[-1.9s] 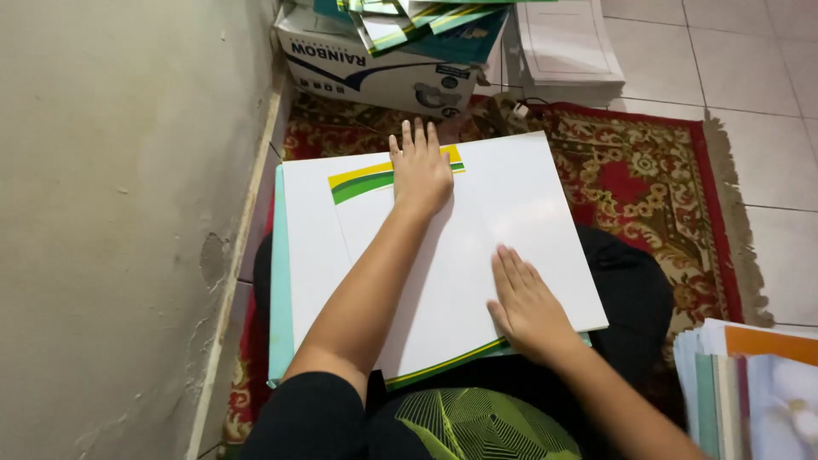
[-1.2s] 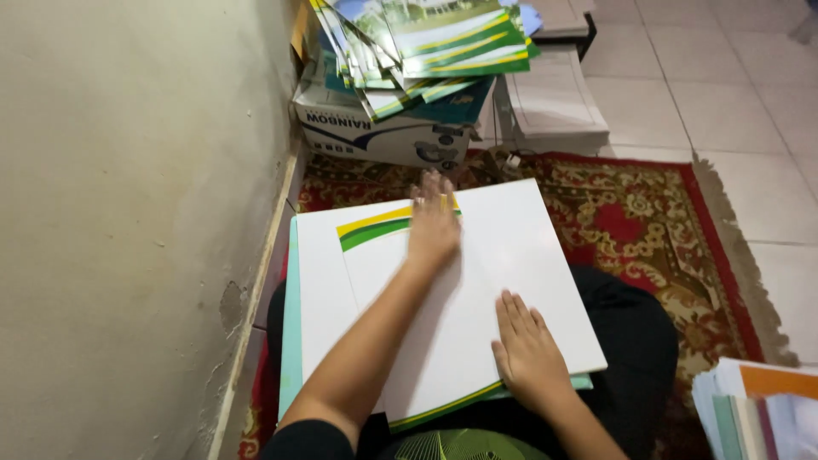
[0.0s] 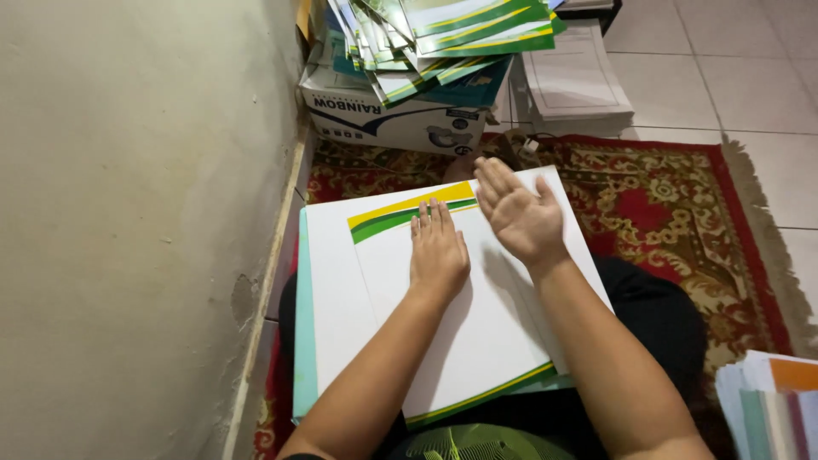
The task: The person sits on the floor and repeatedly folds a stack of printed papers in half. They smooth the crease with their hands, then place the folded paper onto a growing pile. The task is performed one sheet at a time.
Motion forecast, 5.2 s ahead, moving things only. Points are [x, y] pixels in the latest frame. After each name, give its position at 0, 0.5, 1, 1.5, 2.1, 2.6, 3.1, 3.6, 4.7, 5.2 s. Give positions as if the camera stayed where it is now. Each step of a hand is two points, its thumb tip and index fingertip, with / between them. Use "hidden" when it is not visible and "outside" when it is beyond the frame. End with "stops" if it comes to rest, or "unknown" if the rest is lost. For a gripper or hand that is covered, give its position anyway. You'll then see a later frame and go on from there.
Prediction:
printed paper cover with green and yellow bands: [447, 307] [458, 294] [462, 305] [452, 350] [484, 307] [507, 297] [501, 286] [452, 136] outside outside
stack of white-backed printed sheets: [345, 294] [345, 294] [345, 294] [345, 294] [345, 294] [345, 294] [345, 294] [345, 294] [451, 285] [446, 309]
left hand: [460, 232]/[443, 202] [507, 271]/[501, 239] [470, 215]/[470, 186] [464, 236]/[475, 204] [486, 265]/[493, 279] [475, 295]/[479, 301] [436, 281]/[483, 286] [456, 287]/[485, 304] [487, 315]/[492, 314] [477, 294]/[493, 311]
right hand: [538, 176]/[490, 158] [572, 217]/[518, 193] [506, 350]/[516, 306] [519, 326]/[529, 312] [557, 343]/[550, 335] [554, 340]/[553, 322] [565, 334]/[573, 314] [549, 252]/[563, 247] [583, 315]/[603, 289] [560, 350]/[553, 305]

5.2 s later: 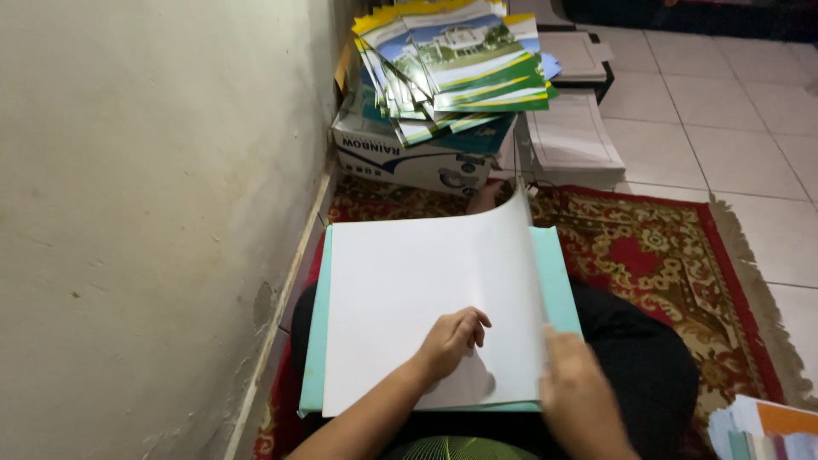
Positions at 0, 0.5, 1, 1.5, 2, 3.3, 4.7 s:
printed paper cover with green and yellow bands: [447, 307] [455, 300] [453, 301] [465, 299] [397, 316] [442, 320] [451, 314]
stack of white-backed printed sheets: [447, 313] [423, 306] [422, 307] [518, 280] stops
left hand: [476, 313]/[490, 331] [482, 318]/[478, 341] [481, 318]/[481, 339] [448, 303]/[445, 321] [351, 310]/[340, 291] [488, 276]/[484, 248] [511, 283]/[518, 275]
right hand: [551, 372]/[545, 330] [498, 388]/[493, 344] [493, 390]/[491, 341] [557, 363]/[617, 315] [488, 373]/[479, 351] [507, 348]/[514, 310] [464, 267]/[471, 236]

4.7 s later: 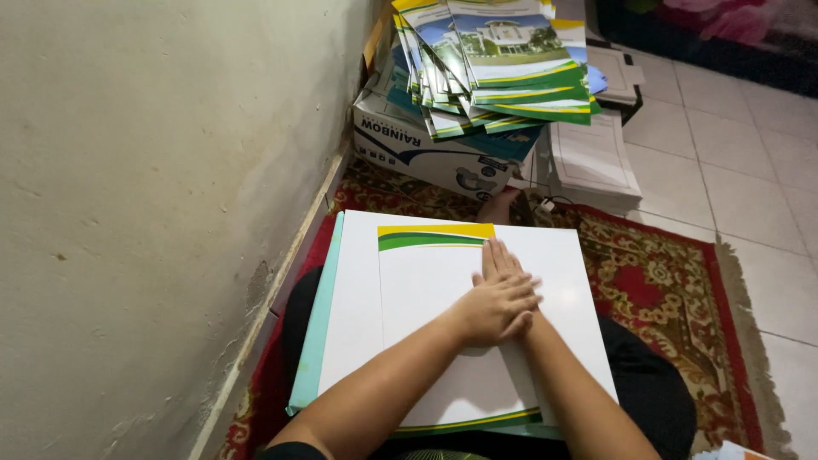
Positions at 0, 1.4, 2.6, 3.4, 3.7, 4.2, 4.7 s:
left hand: [526, 306]/[534, 298] [467, 238]/[464, 277] [465, 238]/[463, 278] [446, 233]/[455, 272] [451, 235]/[455, 272] [460, 236]/[460, 273] [450, 233]/[465, 270]
right hand: [472, 278]/[483, 247] [487, 372]/[500, 332] [478, 311]/[488, 278] [478, 343]/[491, 306] [471, 259]/[480, 229] [503, 383]/[514, 340] [466, 262]/[476, 234]

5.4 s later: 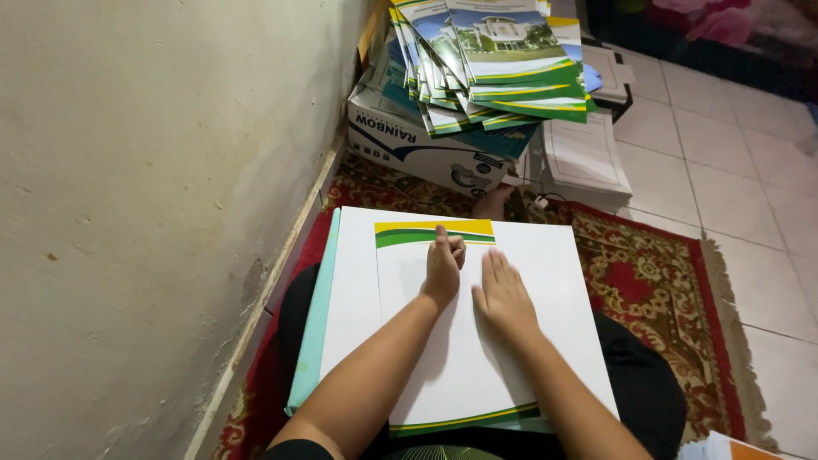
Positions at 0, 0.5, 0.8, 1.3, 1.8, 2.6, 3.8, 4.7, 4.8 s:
left hand: [440, 226]/[453, 264] [443, 225]/[452, 263] [441, 224]/[453, 262] [455, 232]/[455, 267] [457, 231]/[457, 267] [472, 235]/[462, 272] [486, 257]/[485, 235] [474, 222]/[463, 190] [474, 218]/[460, 188]
right hand: [474, 288]/[485, 259] [484, 325]/[495, 293] [486, 350]/[497, 314] [465, 271]/[477, 243] [480, 338]/[493, 299] [469, 306]/[485, 274] [482, 283]/[487, 254] [512, 387]/[528, 356] [516, 379]/[529, 354]

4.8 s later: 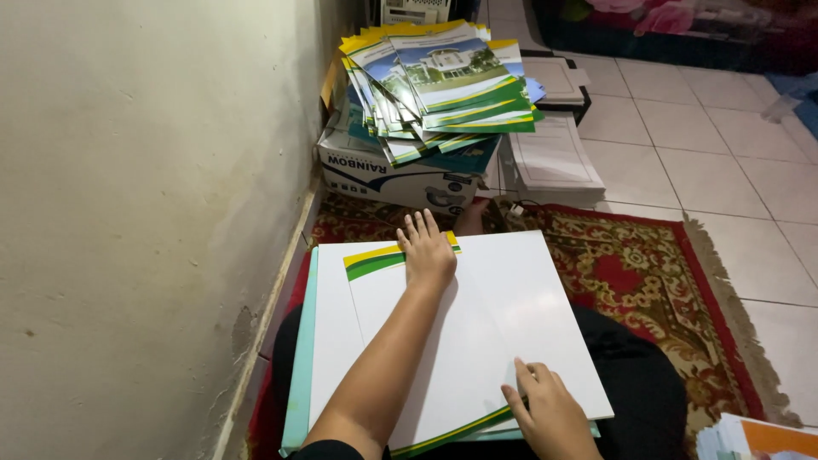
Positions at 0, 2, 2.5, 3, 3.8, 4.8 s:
printed paper cover with green and yellow bands: [428, 342] [475, 178] [437, 109] stops
stack of white-backed printed sheets: [518, 309] [518, 309] [518, 309] [443, 336] [398, 327] [509, 289]
left hand: [441, 239]/[425, 212] [427, 263]/[447, 291] [442, 269]/[449, 288] [446, 281]/[452, 295] [480, 290]/[483, 299] [488, 296]/[481, 306]
right hand: [505, 390]/[516, 363] [500, 281]/[506, 261] [489, 273]/[485, 263] [559, 351]/[569, 326] [488, 373]/[489, 318] [562, 341]/[601, 306]

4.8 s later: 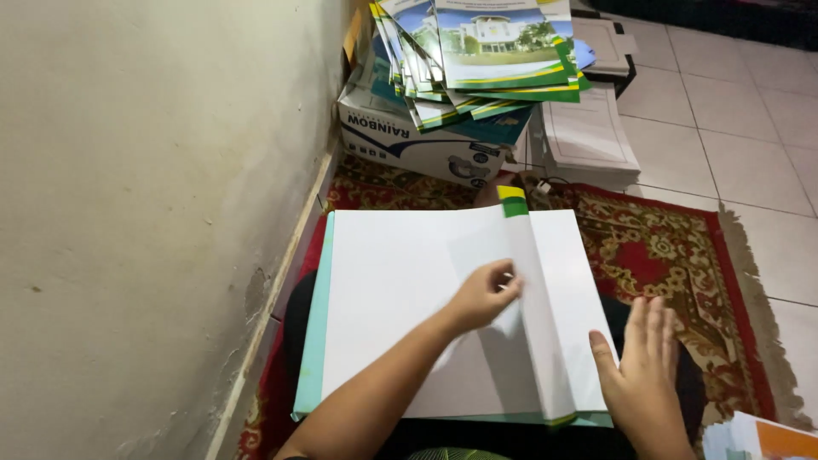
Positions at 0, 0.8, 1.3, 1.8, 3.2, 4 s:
printed paper cover with green and yellow bands: [460, 313] [468, 333] stops
left hand: [520, 280]/[511, 290] [404, 307]/[395, 312] [489, 257]/[491, 234] [478, 260]/[481, 230] [471, 246]/[474, 215] [482, 252]/[469, 225]
right hand: [595, 334]/[641, 300] [507, 357]/[511, 323] [514, 369]/[520, 326] [490, 280]/[497, 248] [483, 261]/[492, 228] [491, 280]/[502, 249]

